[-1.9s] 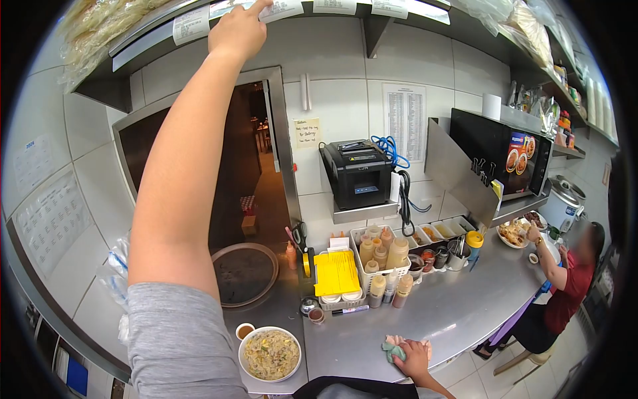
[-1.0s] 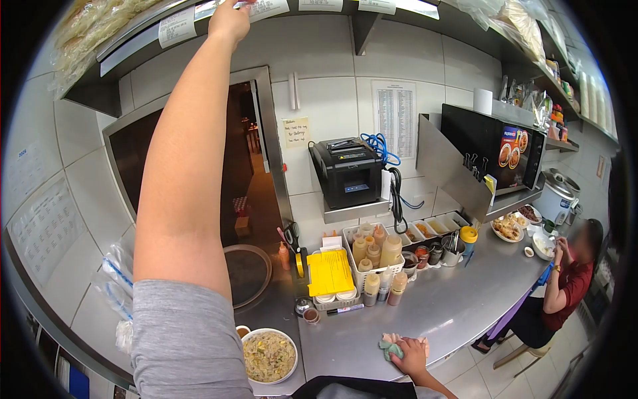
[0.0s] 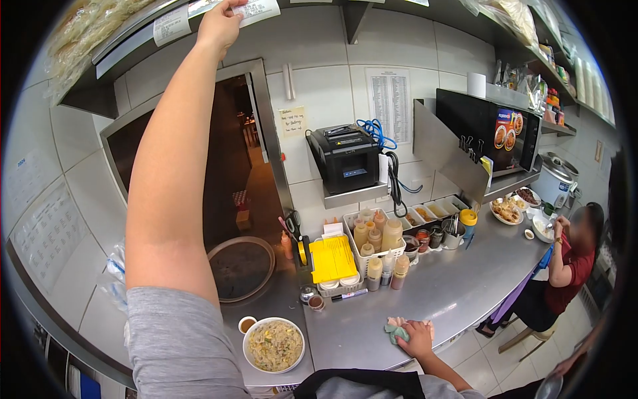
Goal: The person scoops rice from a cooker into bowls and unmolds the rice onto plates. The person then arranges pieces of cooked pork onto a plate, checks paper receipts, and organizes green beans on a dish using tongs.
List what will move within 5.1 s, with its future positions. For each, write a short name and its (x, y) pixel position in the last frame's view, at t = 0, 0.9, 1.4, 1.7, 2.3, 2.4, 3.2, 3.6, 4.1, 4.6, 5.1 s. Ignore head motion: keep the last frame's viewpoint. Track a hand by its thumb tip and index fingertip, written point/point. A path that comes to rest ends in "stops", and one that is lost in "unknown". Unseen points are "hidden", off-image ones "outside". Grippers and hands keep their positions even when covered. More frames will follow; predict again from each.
white paper receipt: (256, 11) (222, 12) hidden hidden hidden hidden hidden hidden hidden hidden hidden
pink and green cleaning cloth: (403, 330) (403, 330) (381, 339) (384, 340) (364, 328) (364, 327) (363, 324) (351, 322) (342, 325) stops
white square dish of green beans: hidden (467, 282) (467, 282) (467, 282) (467, 282) (467, 282) (465, 284) (420, 309) (374, 329) stops
metal tongs: hidden hidden hidden hidden (456, 224) (456, 225) (482, 256) (448, 281) (396, 332) (383, 330) (390, 323)
left hand: (239, 16)/(243, 4) (217, 36)/(211, 14) (345, 352)/(361, 345) (372, 359)/(380, 344) (362, 339)/(356, 336) (362, 339)/(356, 336) (360, 338)/(355, 332) (349, 333)/(343, 326) (342, 344)/(344, 335) (347, 346)/(348, 346) (356, 344)/(357, 348)
right hand: (397, 339)/(403, 327) (397, 339)/(404, 326) (369, 347)/(375, 333) (445, 314)/(446, 313) (465, 236)/(466, 238) (459, 231)/(461, 233) (483, 266)/(480, 266) (449, 293)/(446, 291) (406, 340)/(413, 329) (384, 337)/(394, 334) (398, 326)/(410, 326)

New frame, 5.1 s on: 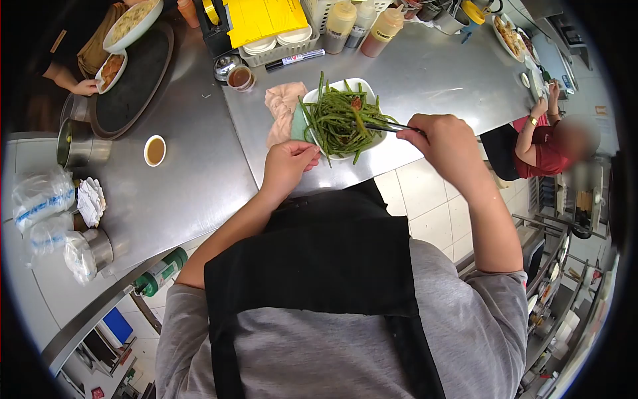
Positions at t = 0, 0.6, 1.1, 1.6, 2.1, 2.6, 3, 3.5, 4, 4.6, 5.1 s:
metal tongs: (389, 127) (383, 90) (340, 100) (333, 108) (372, 90) (390, 114) (357, 125) (344, 116) (373, 112) (348, 84) (336, 101)
left hand: (317, 147)/(318, 151) (253, 160)/(252, 157) (222, 167)/(222, 162) (227, 174)/(229, 169) (230, 176)/(226, 169) (228, 174)/(227, 170) (217, 180)/(213, 175) (260, 123)/(268, 110) (290, 87)/(301, 79) (265, 89)/(280, 73) (265, 92)/(282, 76)
right hand: (400, 133)/(416, 134) (391, 95)/(416, 93) (349, 99)/(363, 100) (339, 103)/(359, 104) (389, 98)/(400, 113) (401, 120)/(425, 114) (369, 132)/(371, 128) (362, 121)/(371, 115) (382, 116)/(397, 117) (359, 88)/(364, 83) (349, 104)/(354, 98)

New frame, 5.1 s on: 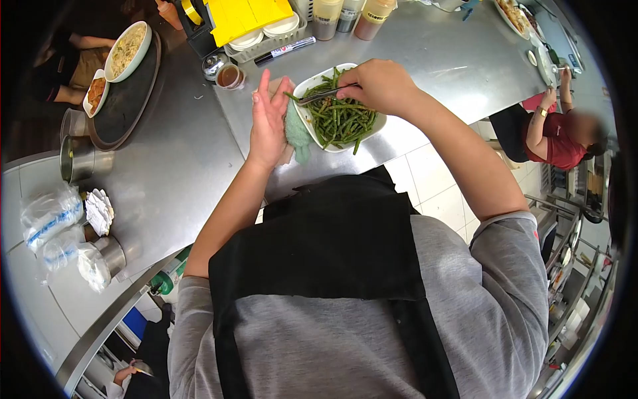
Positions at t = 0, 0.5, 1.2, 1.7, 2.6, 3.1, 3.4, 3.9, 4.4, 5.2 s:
metal tongs: (327, 94) (369, 101) (383, 107) (389, 102) (375, 87) (365, 102) (369, 86) (386, 83) (398, 79) (396, 100)
left hand: (251, 93)/(270, 72) (264, 84)/(278, 69) (300, 100)/(288, 74) (295, 95)/(287, 72) (315, 104)/(297, 76) (303, 99)/(287, 70) (97, 88)/(66, 100) (292, 158)/(319, 134) (299, 121)/(291, 96) (302, 121)/(301, 102)
right hand: (342, 95)/(348, 87) (380, 103)/(388, 108) (395, 119)/(395, 128) (406, 124)/(406, 124) (388, 91)/(400, 98) (384, 105)/(396, 111) (383, 83)/(395, 90) (405, 91)/(412, 94) (411, 89)/(415, 90) (409, 109)/(413, 103)

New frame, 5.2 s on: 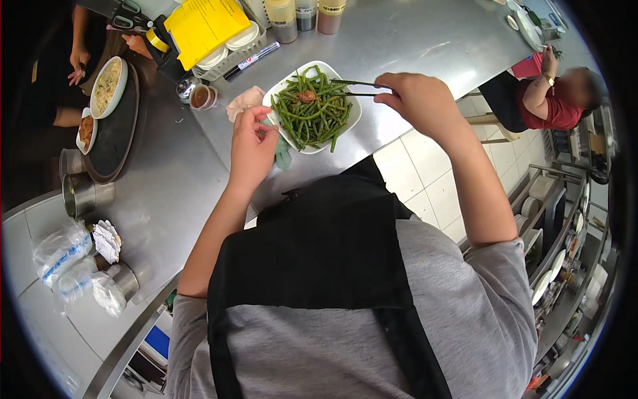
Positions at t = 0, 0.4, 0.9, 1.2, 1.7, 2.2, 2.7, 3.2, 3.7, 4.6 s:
white square dish of green beans: (312, 107) (312, 107) (312, 107) (312, 107) (312, 107) (312, 107) (317, 103) (400, 42) outside outside
metal tongs: (363, 89) (370, 87) (354, 136) (363, 135) (361, 122) (375, 153) (367, 104) outside hidden hidden
left hand: (274, 128)/(270, 110) (280, 131)/(272, 110) (279, 139)/(277, 125) (296, 151)/(293, 146) (287, 147)/(279, 142) (282, 161)/(278, 159) (304, 139)/(307, 134) (378, 61)/(373, 57) (380, 10)/(380, 12) (379, 7)/(380, 7)
right hand: (377, 96)/(382, 89) (393, 94)/(401, 91) (386, 135)/(381, 129) (388, 140)/(387, 128) (373, 137)/(381, 124) (384, 167)/(391, 163) (387, 109)/(380, 94) outside outside outside

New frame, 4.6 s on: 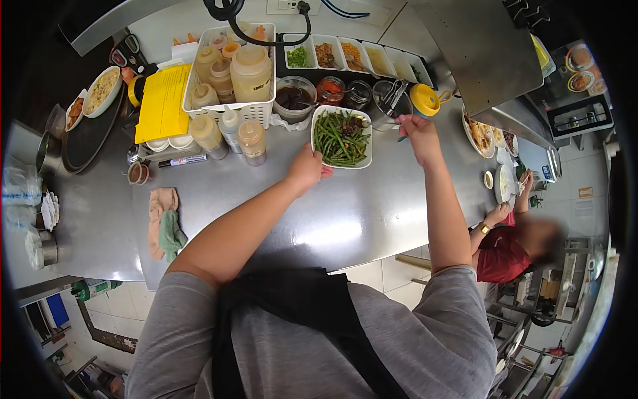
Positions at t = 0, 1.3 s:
metal spoon: (377, 126) (355, 132)
right hand: (401, 116)/(396, 121) (376, 135)/(374, 130)

